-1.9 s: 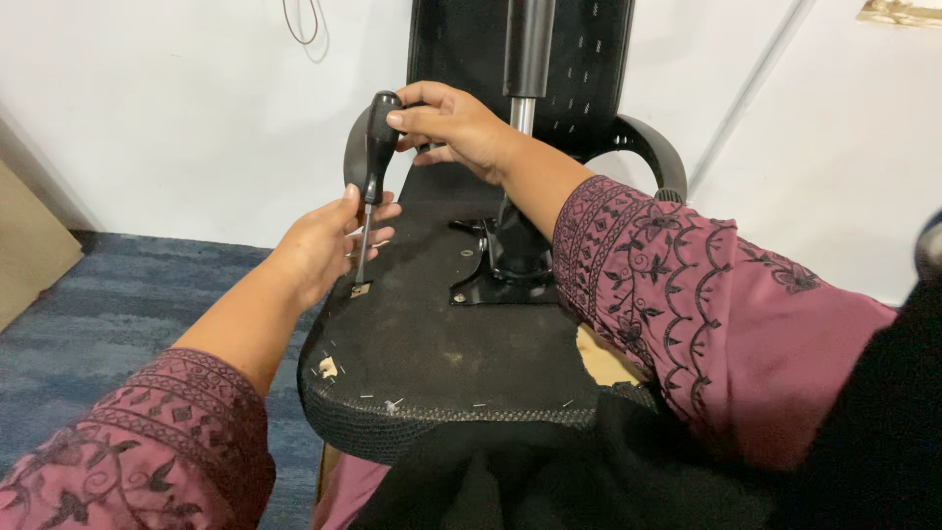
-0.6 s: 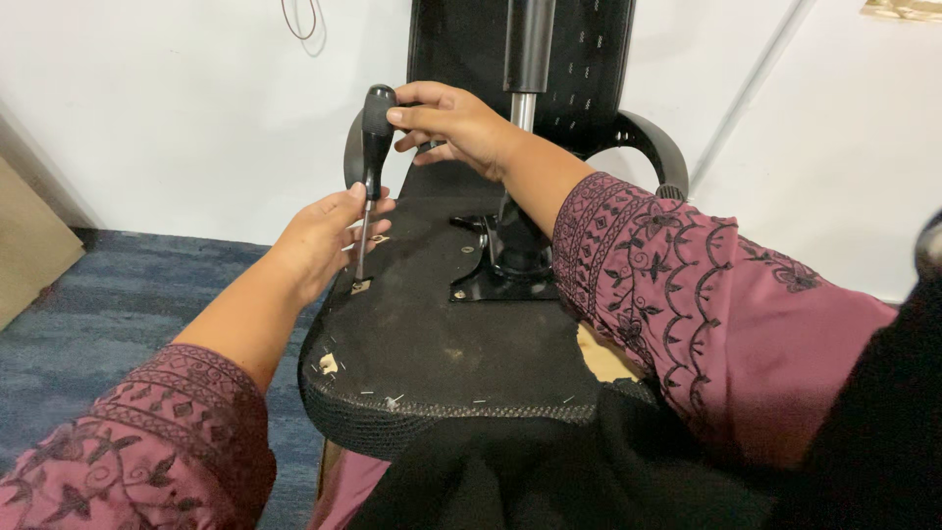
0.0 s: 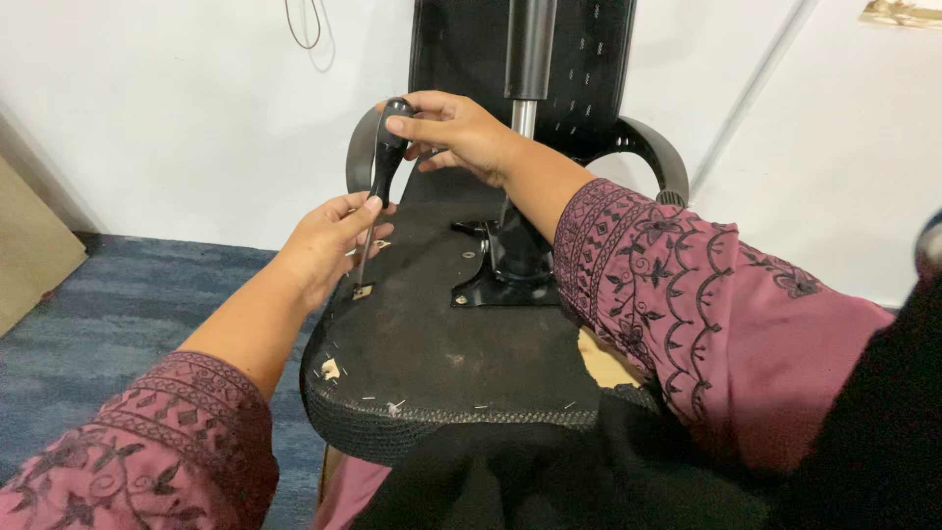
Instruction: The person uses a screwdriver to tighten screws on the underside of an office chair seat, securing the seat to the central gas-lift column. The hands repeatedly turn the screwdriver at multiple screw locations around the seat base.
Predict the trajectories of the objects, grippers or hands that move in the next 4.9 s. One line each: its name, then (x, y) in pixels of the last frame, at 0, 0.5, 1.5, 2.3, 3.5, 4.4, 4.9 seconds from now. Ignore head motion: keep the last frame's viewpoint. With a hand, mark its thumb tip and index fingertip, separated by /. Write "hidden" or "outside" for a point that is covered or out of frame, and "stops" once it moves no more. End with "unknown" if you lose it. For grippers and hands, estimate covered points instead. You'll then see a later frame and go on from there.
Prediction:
left hand: (374, 198)/(389, 204) (360, 192)/(387, 204) (364, 191)/(387, 199) (348, 185)/(385, 199) (368, 191)/(386, 199) (365, 192)/(381, 204) (373, 192)/(386, 202)

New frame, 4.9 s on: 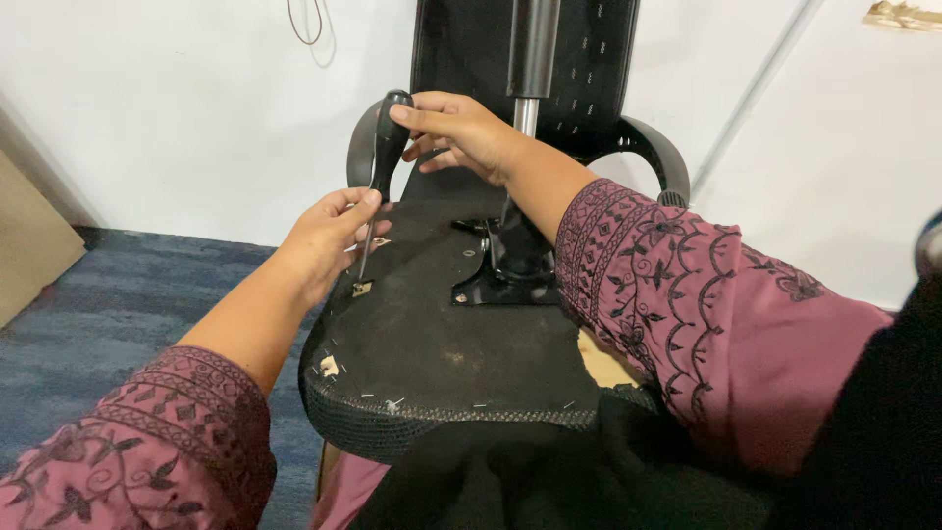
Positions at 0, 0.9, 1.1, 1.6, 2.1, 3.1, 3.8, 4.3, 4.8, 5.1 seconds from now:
left hand: (374, 190)/(388, 200) (363, 184)/(397, 202) (369, 186)/(391, 200) (365, 187)/(385, 197) (366, 189)/(383, 196) (360, 188)/(389, 196) (369, 191)/(379, 193) (364, 182)/(378, 191) (356, 184)/(382, 192) (369, 185)/(383, 193)

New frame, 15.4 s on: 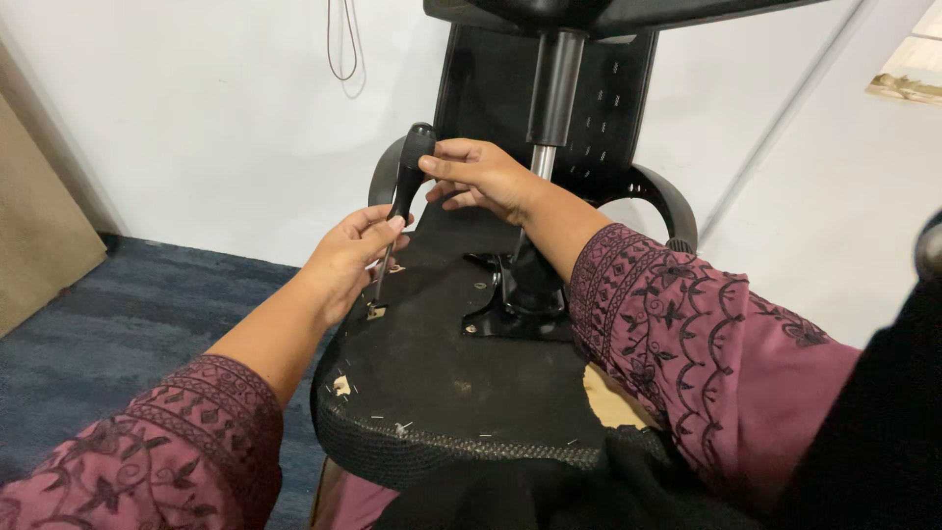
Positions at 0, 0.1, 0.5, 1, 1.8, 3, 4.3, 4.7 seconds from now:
black-handled screwdriver: (402, 205) (402, 204) (404, 205) (405, 206) (409, 204) (403, 208) (421, 205) (421, 203)
left hand: (397, 216)/(408, 214) (380, 205)/(406, 222) (374, 205)/(405, 215) (395, 215)/(409, 221) (395, 216)/(407, 217) (409, 227)/(403, 215) (376, 311)/(369, 302) (380, 309)/(369, 299)

